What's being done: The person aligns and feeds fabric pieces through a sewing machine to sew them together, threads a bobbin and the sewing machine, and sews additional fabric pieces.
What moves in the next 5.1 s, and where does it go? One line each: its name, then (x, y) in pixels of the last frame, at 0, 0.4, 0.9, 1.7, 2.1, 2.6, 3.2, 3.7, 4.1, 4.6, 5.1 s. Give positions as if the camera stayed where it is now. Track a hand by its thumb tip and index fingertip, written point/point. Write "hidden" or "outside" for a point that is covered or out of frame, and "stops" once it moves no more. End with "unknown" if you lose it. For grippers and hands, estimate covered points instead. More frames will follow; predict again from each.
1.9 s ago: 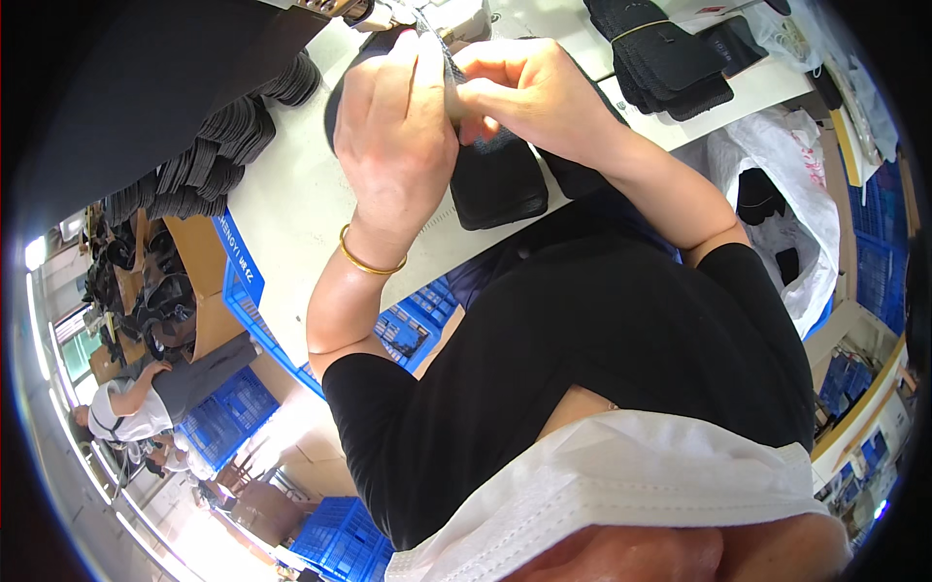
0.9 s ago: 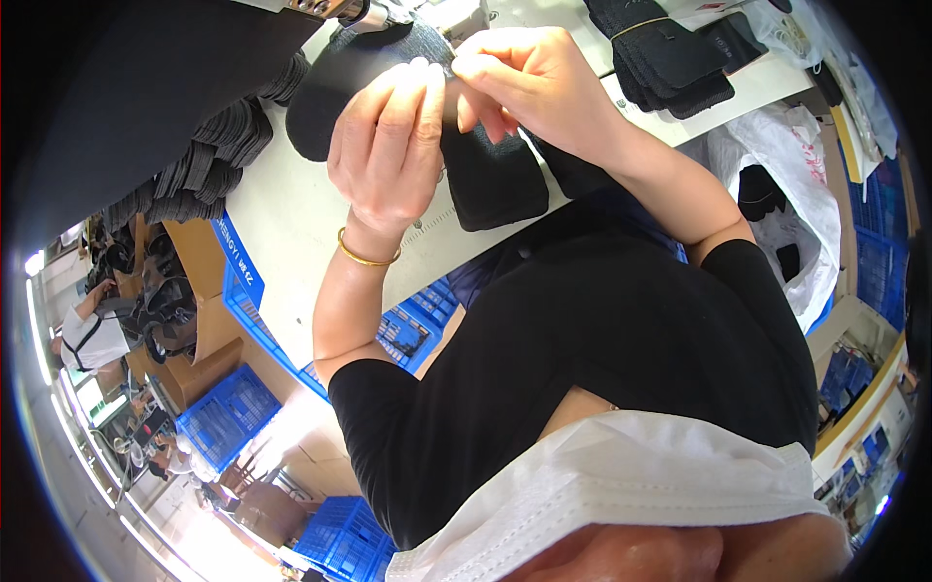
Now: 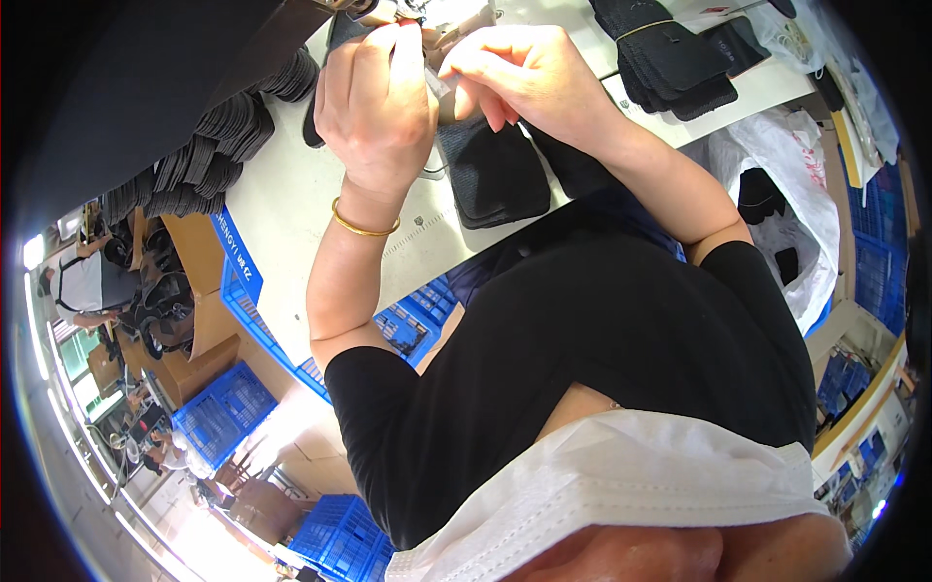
black layered fabric shoe tongue: (332, 58) (385, 50) (372, 57) (347, 44) (399, 69) hidden hidden hidden hidden hidden hidden
smooth black fabric piece: (492, 167) (492, 167) (492, 167) (492, 167) (492, 167) (492, 167) (398, 146) (409, 135) (396, 115) (393, 67) (428, 50)
black mesh fabric piece with loop: hidden hidden (567, 71) (567, 71) (567, 71) (540, 84) (565, 64) (430, 80) (405, 62) hidden hidden
left hand: (398, 53)/(414, 28) (366, 72)/(366, 36) (419, 105)/(440, 58) (425, 90)/(431, 42) (342, 74)/(327, 59) (382, 40)/(362, 28) (407, 135)/(385, 107) (394, 120)/(367, 97) (384, 93)/(353, 74) (347, 33)/(331, 14) (422, 91)/(417, 54)
right hand: (457, 62)/(444, 83) (471, 69)/(455, 83) (443, 104)/(437, 117) (451, 63)/(440, 79) (511, 67)/(498, 53) (560, 115)/(582, 55) (599, 56)/(608, 29) (513, 137)/(508, 129) (503, 114)/(489, 107) (463, 55)/(462, 83) (456, 69)/(452, 85)

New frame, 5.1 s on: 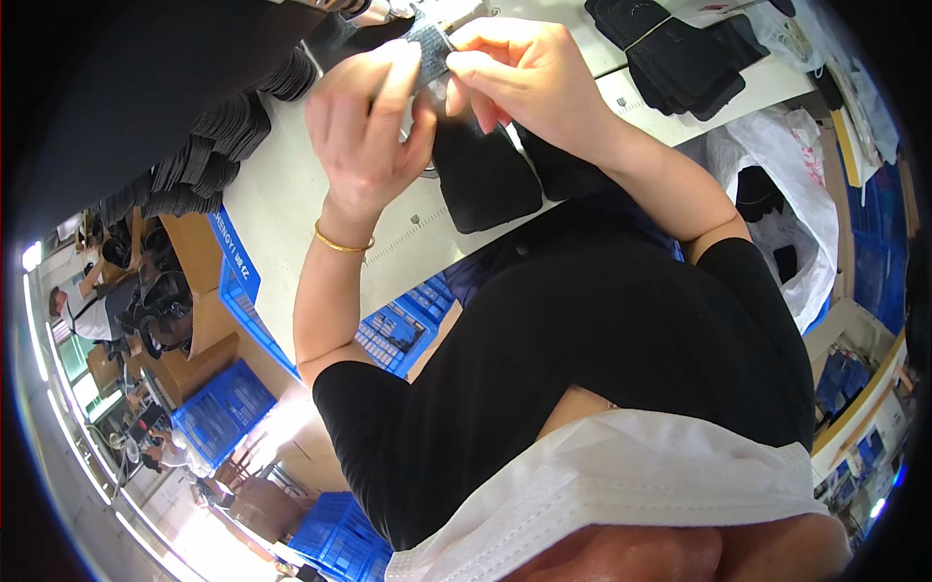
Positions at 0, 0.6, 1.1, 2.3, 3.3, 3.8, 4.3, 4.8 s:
smooth black fabric piece: (422, 51) (354, 39) (310, 43) (402, 64) (332, 73) (294, 69) (338, 35) (379, 66)
left hand: (418, 91)/(413, 55) (402, 70)/(412, 47) (397, 49)/(406, 33) (425, 102)/(439, 61) (424, 79)/(427, 57) (388, 53)/(404, 25) (394, 51)/(400, 23) (364, 106)/(394, 59)
right hand: (451, 69)/(448, 84) (442, 57)/(434, 80) (458, 65)/(447, 80) (468, 88)/(449, 92) (462, 68)/(452, 83) (455, 50)/(443, 70) (461, 52)/(450, 72) (439, 90)/(425, 91)

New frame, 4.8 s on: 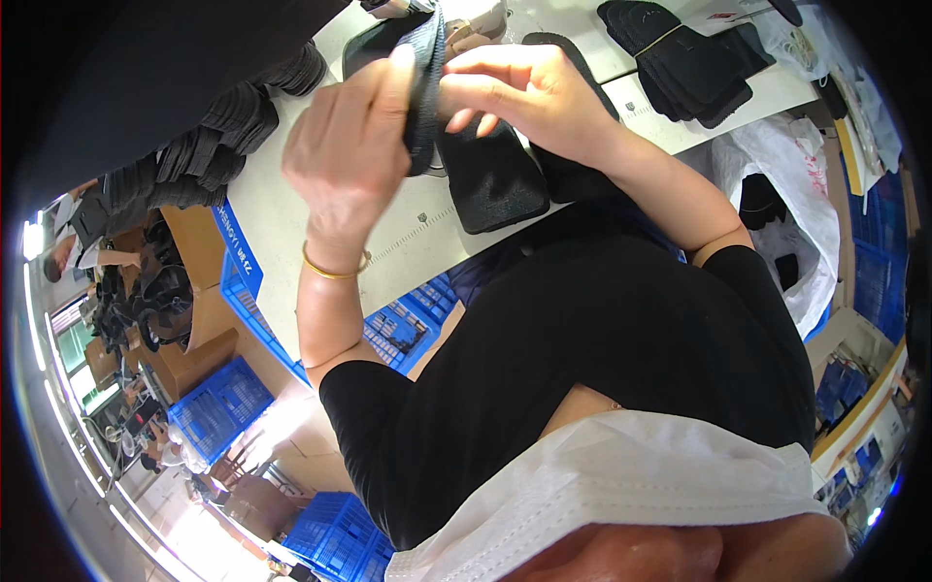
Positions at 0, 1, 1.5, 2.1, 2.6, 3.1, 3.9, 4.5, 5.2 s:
smooth black fabric piece: (396, 58) (363, 33) (413, 61) hidden hidden hidden hidden hidden hidden
smooth black fabric piece: (492, 175) (492, 175) (492, 175) (497, 164) (445, 180) (403, 152) (404, 64) (412, 48) (416, 26)
black mesh fabric piece with loop: hidden hidden (567, 85) (546, 95) (592, 58) (422, 76) hidden hidden hidden
left hand: (375, 102)/(408, 55) (431, 81)/(436, 41) (346, 39)/(356, 36) (509, 171)/(448, 117) (467, 147)/(420, 111) (389, 115)/(365, 93) (374, 41)/(360, 28) (366, 21)/(350, 3) (416, 79)/(438, 58)
right hand: (452, 88)/(437, 88) (461, 68)/(443, 75) (556, 88)/(589, 50) (572, 91)/(582, 59) (623, 56)/(639, 33) (494, 129)/(484, 115) (480, 73)/(470, 89) (455, 57)/(446, 79) (461, 53)/(464, 88)

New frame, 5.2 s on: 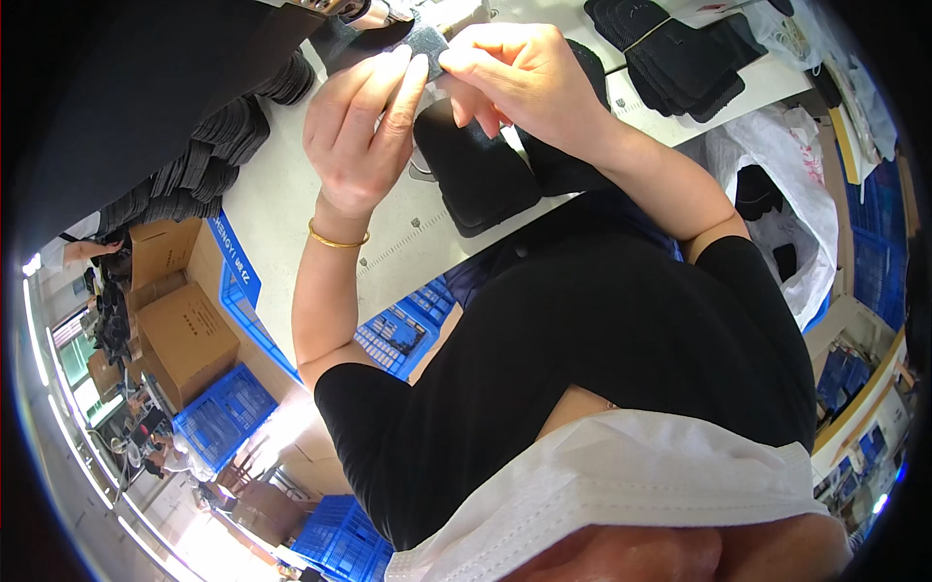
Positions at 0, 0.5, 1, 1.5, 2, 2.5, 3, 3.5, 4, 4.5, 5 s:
smooth black fabric piece: (382, 47) (343, 42) (296, 48) (329, 51) (391, 52) (388, 88) (380, 77) (305, 74) (289, 72) (303, 56) (317, 158)
left hand: (403, 86)/(423, 64) (388, 70)/(409, 50) (383, 62)/(407, 27) (400, 62)/(413, 32) (385, 71)/(393, 42) (445, 119)/(456, 101) (430, 101)/(447, 81) (396, 67)/(410, 44) (385, 64)/(392, 43) (317, 50)/(347, 35) (303, 173)/(295, 148)
right hand: (446, 58)/(451, 93) (442, 53)/(436, 79) (444, 55)/(435, 78) (450, 55)/(442, 75) (454, 73)/(444, 86) (477, 103)/(471, 123) (479, 89)/(463, 99) (450, 45)/(447, 67) outside (518, 21)/(516, 12) (456, 12)/(458, 8)

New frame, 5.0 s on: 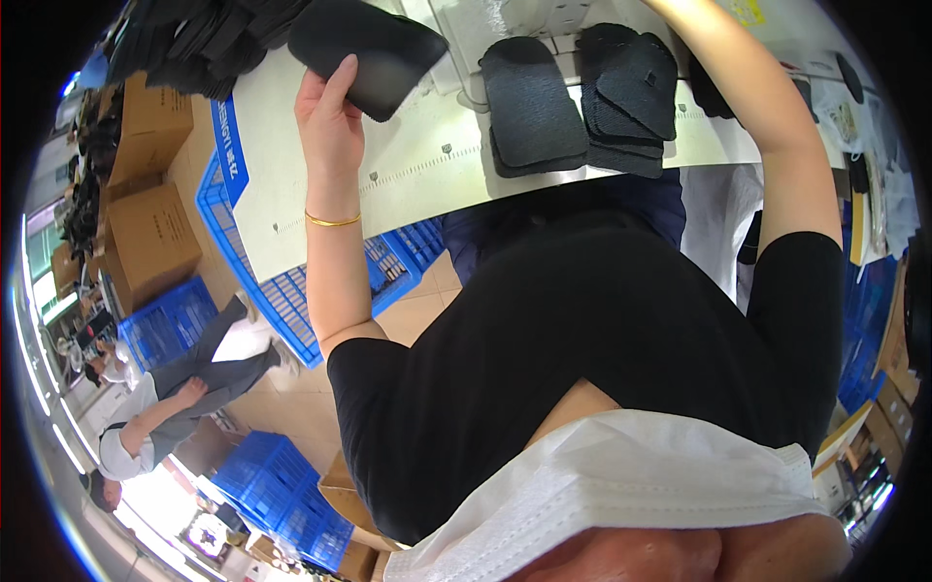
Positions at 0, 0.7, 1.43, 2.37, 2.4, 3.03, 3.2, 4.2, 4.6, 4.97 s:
smooth black fabric piece: (367, 52) (386, 72) (386, 70) (386, 70) (384, 70) stops
metal thread snips: hidden outside (693, 25) outside (704, 0) hidden hidden (667, 18) (635, 42) outside
left hand: (347, 62)/(345, 37) (368, 73)/(370, 58) (417, 98)/(399, 79) (424, 100)/(396, 82) (422, 99)/(394, 81) (562, 101)/(578, 74) (622, 120)/(649, 104) outside outside outside
right hand: outside outside outside outside outside outside (665, 59)/(664, 24) (652, 18)/outside (624, 30)/(622, 1) outside

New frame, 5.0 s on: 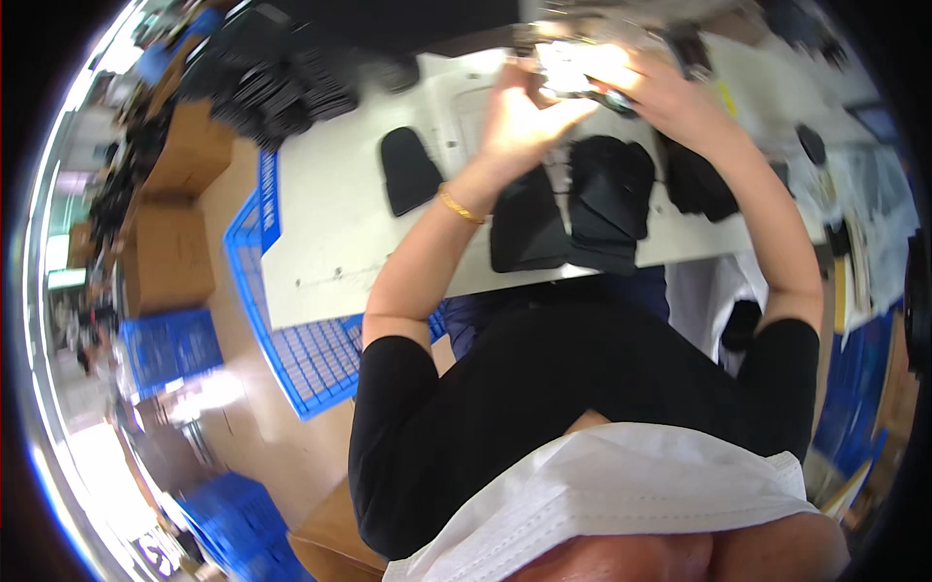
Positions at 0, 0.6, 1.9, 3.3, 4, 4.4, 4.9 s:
metal thread snips: (609, 100) (627, 91) (631, 170) (663, 207) (676, 226) stops
small metal bobbin case: hidden hidden hidden (541, 215) (542, 210) (557, 211) (576, 216)
bobbin with black thread: hidden hidden hidden hidden (818, 45) (813, 38) (737, 186)
left hand: (594, 110)/(562, 65) (608, 103)/(568, 66) (545, 197)/(545, 181) (541, 210)/(545, 208) (541, 209)/(547, 198) (554, 211)/(560, 202) (570, 215)/(580, 206)
right hand: (623, 95)/(589, 76) (635, 69)/(621, 60) (621, 172)/(608, 150) (659, 218)/(670, 189) unknown

